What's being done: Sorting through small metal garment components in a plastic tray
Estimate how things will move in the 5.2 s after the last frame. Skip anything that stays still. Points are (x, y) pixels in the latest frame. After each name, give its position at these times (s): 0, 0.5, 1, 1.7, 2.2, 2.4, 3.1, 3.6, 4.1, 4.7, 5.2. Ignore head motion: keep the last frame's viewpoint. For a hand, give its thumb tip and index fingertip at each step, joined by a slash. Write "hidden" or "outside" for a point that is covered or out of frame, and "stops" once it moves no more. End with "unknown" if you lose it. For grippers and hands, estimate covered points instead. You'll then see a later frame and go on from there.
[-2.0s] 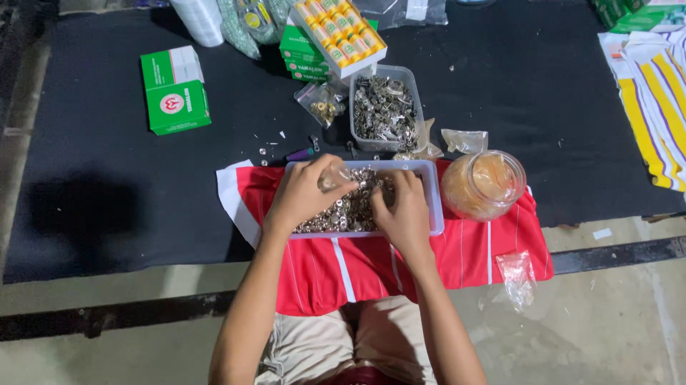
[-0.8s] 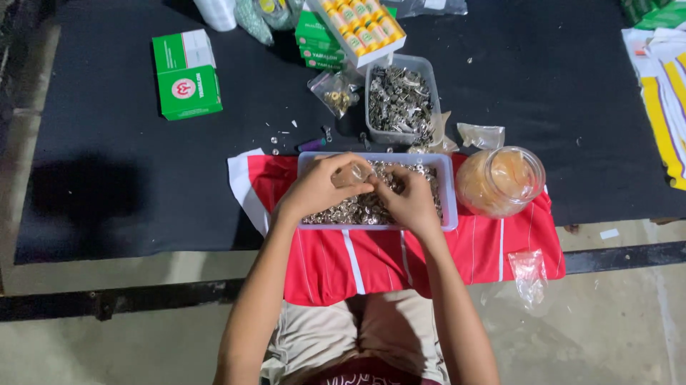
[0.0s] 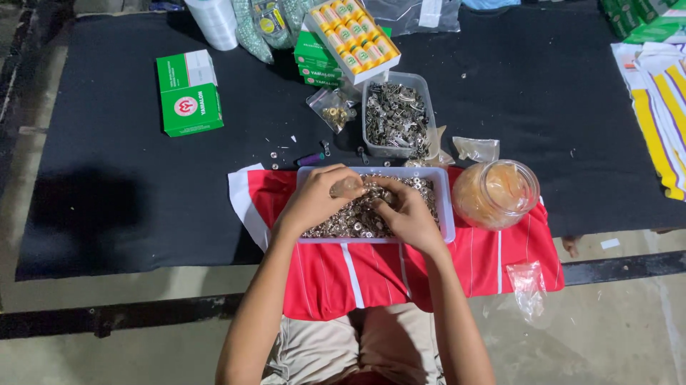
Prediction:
small clear plastic bag: (347, 188) (348, 189) (348, 190) (351, 193) (351, 187) (350, 189) (348, 197) (346, 202) (351, 194) stops
left hand: (357, 195)/(364, 183) (355, 199)/(366, 180) (360, 195)/(369, 182) (359, 205)/(368, 182) (360, 199)/(366, 176) (357, 200)/(365, 176) (366, 202)/(373, 188) (369, 206)/(371, 194) (371, 206)/(367, 180) (363, 201)/(363, 182) (347, 203)/(357, 190)
right hand: (376, 205)/(367, 181) (373, 195)/(366, 187) (372, 194)/(367, 189) (376, 188)/(370, 188) (387, 190)/(374, 179) (382, 190)/(377, 176) (366, 198)/(372, 188) (362, 201)/(369, 195) (377, 189)/(375, 192) (389, 203)/(385, 179) (375, 201)/(373, 190)

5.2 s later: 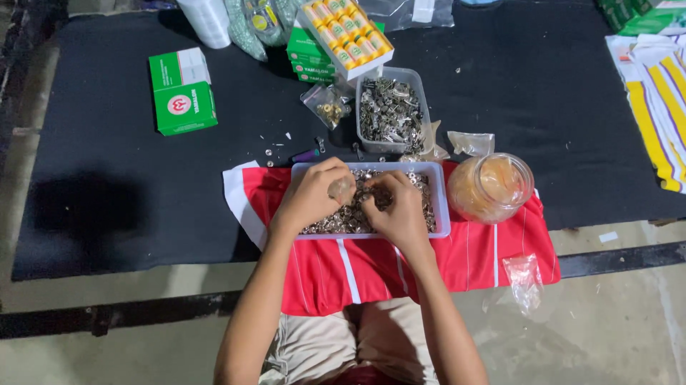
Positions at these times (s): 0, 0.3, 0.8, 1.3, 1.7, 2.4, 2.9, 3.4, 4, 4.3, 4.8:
left hand: (341, 199)/(351, 186) (342, 201)/(352, 189) (341, 204)/(351, 195) (351, 195)/(356, 189) (351, 187)/(355, 179) (353, 192)/(356, 186) stops
right hand: (369, 196)/(367, 185) (360, 204)/(362, 186) (359, 205)/(358, 193) (357, 203)/(360, 195) (369, 191)/(370, 187) (370, 189)/(371, 184) (362, 191)/(362, 188) (359, 198)/(356, 185) stops

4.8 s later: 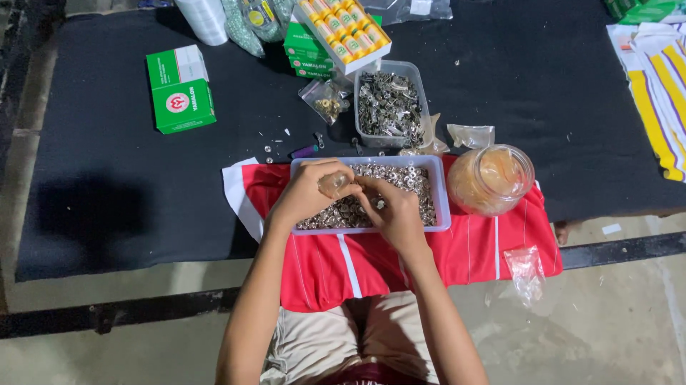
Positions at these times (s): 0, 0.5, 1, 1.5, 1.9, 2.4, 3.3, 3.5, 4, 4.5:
left hand: (356, 185)/(358, 180) (357, 186)/(356, 180) (350, 193)/(358, 176) (351, 177)/(344, 173) (341, 189)/(352, 178) (352, 186)/(357, 173) (344, 193)/(353, 182) (346, 195)/(350, 183) (351, 189)/(353, 180) (343, 158)/(331, 164)
right hand: (356, 193)/(352, 181) (358, 191)/(353, 179) (360, 189)/(354, 183) (365, 192)/(366, 181) (371, 185)/(367, 177) (368, 188)/(361, 180) (359, 199)/(352, 188) (359, 190)/(357, 181) (363, 196)/(351, 189) (348, 200)/(358, 180)

